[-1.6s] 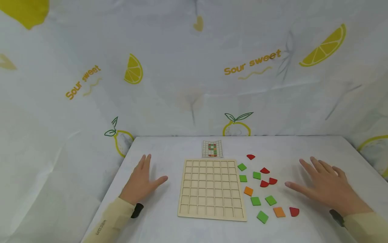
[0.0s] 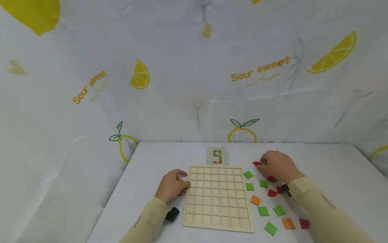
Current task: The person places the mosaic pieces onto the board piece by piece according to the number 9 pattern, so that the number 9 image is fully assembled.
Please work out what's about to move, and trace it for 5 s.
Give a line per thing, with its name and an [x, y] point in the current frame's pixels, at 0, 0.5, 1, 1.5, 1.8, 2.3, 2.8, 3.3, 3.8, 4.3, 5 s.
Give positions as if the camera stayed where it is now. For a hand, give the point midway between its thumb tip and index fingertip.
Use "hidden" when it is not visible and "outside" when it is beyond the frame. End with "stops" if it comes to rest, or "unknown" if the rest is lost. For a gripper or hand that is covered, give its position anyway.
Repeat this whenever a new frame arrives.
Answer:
red quarter-circle tile: [257, 163] [257, 163] [257, 162] [250, 162] [229, 165] [210, 172] [207, 176] stops
right hand: [266, 168] [268, 165] [267, 164] [258, 164] [237, 167] [217, 176] stops

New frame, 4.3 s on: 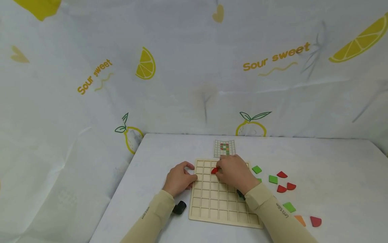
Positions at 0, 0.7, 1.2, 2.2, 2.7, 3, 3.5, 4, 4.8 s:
green square tile: [256, 169] [256, 169] [256, 169] [257, 168] [258, 168] [258, 168] [249, 166] [229, 166] [222, 171]
right hand: [223, 174] [225, 173] [255, 168] [265, 172] [266, 172] [266, 172] [257, 169] [236, 169] [233, 175]

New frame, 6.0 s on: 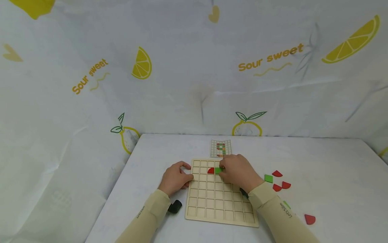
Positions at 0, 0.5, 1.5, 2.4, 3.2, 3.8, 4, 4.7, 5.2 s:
green square tile: [269, 178] [269, 178] [269, 178] [269, 178] [269, 178] [268, 178] [264, 176] [229, 171] [211, 175]
right hand: [228, 175] [228, 175] [228, 175] [233, 171] [276, 181] [274, 181] [270, 180] [234, 174] [218, 178]

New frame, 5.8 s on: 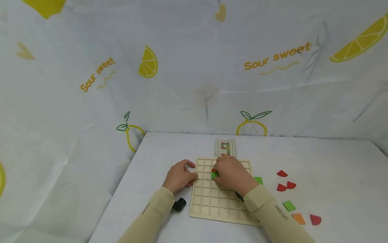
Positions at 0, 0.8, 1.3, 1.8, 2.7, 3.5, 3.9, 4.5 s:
red quarter-circle tile: [284, 173] [284, 173] [284, 173] [284, 173] [281, 171] [269, 168] [258, 165] [235, 166]
right hand: [221, 179] [221, 179] [222, 177] [253, 176] [291, 181] [276, 173] [264, 171] [241, 172]

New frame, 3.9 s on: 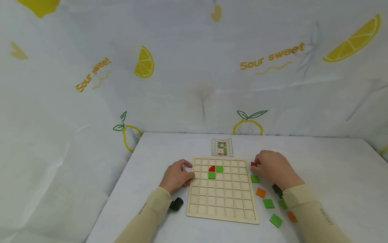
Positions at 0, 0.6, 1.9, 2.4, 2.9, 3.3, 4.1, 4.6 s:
red quarter-circle tile: [254, 164] [231, 165] [227, 168] stops
right hand: [260, 169] [238, 171] [234, 173] [234, 173] [233, 173] [234, 173] [262, 179] [287, 197]

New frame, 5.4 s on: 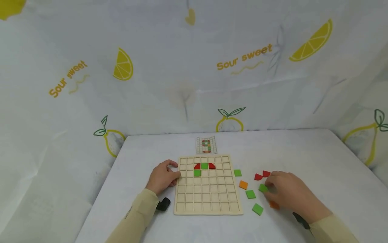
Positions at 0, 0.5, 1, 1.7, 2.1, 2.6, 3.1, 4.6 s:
green square tile: [263, 188] [244, 176] [220, 173] [213, 172] stops
right hand: [271, 194] [251, 181] [227, 176] [220, 174] [219, 173] [219, 174] [219, 174] [247, 174]

